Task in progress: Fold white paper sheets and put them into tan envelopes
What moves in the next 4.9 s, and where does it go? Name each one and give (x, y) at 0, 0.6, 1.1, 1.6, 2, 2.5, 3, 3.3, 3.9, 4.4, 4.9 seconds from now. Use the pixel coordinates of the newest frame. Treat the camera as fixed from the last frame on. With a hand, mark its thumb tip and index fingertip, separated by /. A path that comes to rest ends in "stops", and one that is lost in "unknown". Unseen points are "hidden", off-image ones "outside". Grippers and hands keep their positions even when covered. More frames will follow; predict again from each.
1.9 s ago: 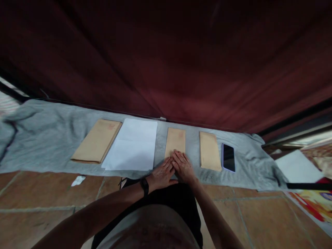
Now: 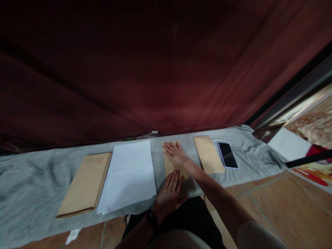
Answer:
left hand: (187, 200)/(184, 178) (187, 200)/(183, 178) (186, 200)/(183, 178) (186, 199)/(183, 178) (184, 198)/(182, 178) (182, 196)/(182, 177) (181, 198)/(176, 178) (180, 199)/(175, 178) (180, 199)/(174, 180) (179, 197)/(180, 182) (184, 181)/(185, 171)
right hand: (166, 154)/(162, 148) (170, 162)/(166, 155) (172, 151)/(176, 143) (177, 165)/(178, 155) (179, 183)/(178, 171) (179, 191)/(179, 176) (181, 191)/(181, 176) (183, 191)/(184, 176) (181, 194)/(180, 180) (182, 193)/(180, 179) (183, 192)/(180, 181)

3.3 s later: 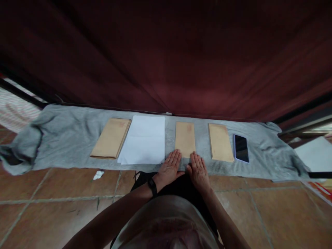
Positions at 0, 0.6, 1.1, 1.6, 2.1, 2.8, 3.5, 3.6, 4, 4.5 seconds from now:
left hand: (183, 172)/(182, 154) (183, 172)/(181, 155) (183, 170)/(187, 158) (190, 159)/(193, 151) (195, 142)/(196, 135) (188, 133)/(186, 125) unknown
right hand: (188, 167)/(191, 154) (185, 168)/(187, 157) (187, 167)/(187, 156) (187, 167)/(187, 158) (187, 166)/(187, 155) (187, 165)/(187, 155) (187, 165)/(187, 154) (187, 165)/(187, 154) (192, 157)/(190, 150) (189, 157)/(189, 161)

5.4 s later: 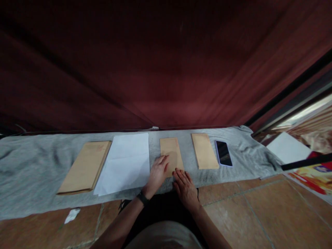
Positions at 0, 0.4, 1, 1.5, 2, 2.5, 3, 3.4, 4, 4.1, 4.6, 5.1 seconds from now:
left hand: (168, 164)/(170, 157) (175, 148)/(174, 140) (178, 154)/(180, 147) (179, 165)/(183, 156) (180, 175)/(183, 165) (180, 192)/(182, 174) (179, 193)/(180, 177) (178, 191)/(179, 177) stops
right hand: (176, 183)/(173, 173) (176, 183)/(173, 172) (176, 184)/(173, 173) (177, 184)/(173, 174) (181, 185)/(177, 177) (184, 184)/(179, 177) (177, 176)/(174, 166) (176, 159)/(175, 151) (174, 163)/(173, 153) (174, 162)/(172, 153) (170, 154)/(170, 145) (170, 164)/(166, 158)

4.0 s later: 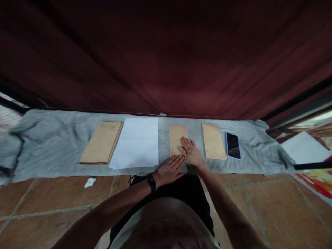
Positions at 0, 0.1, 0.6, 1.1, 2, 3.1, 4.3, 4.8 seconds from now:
left hand: (184, 174)/(185, 162) (183, 175)/(186, 162) (182, 175)/(185, 162) (183, 174)/(184, 163) (179, 174)/(181, 162) (175, 158)/(174, 157) (176, 159)/(172, 159) (178, 160)/(173, 159)
right hand: (181, 149)/(180, 140) (181, 149)/(180, 139) (178, 140)/(178, 132) (178, 150)/(174, 144) (190, 157)/(191, 158) (190, 157)/(188, 160) (190, 160)/(190, 161) (186, 160)/(186, 163)

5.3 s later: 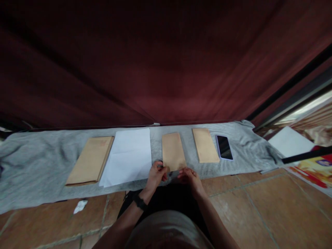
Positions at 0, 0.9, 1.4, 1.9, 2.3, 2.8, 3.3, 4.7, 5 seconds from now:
tan paper envelope: (173, 151) (173, 151) (172, 152) (173, 151) (167, 142) (170, 150) stops
left hand: (169, 167)/(163, 165) (179, 170)/(180, 163) (177, 177)/(174, 162) (173, 170)/(175, 161) (169, 162)/(170, 160) (173, 166)/(171, 166) (175, 176)/(176, 170) (182, 149)/(180, 140) (180, 163)/(180, 151)
right hand: (184, 167)/(180, 173) (175, 180)/(172, 168) (182, 177)/(182, 164) unknown

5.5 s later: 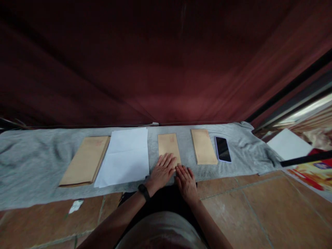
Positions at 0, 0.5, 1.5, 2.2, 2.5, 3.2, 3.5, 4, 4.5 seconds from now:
tan paper envelope: (169, 151) (168, 150) (169, 153) (169, 153) (169, 151) (169, 150) (173, 150) (201, 145) (204, 146)
left hand: (174, 170)/(176, 160) (172, 183)/(173, 169) (173, 188)/(170, 169) (172, 188)/(171, 170) (171, 186)/(171, 170) (171, 185)/(171, 169) stops
right hand: (178, 178)/(175, 168) (178, 178)/(176, 168) (177, 180)/(175, 170) (182, 178)/(181, 168) (183, 173)/(182, 166) (177, 167)/(176, 171) (181, 165)/(180, 169) (210, 158)/(209, 163) (215, 159)/(214, 164)

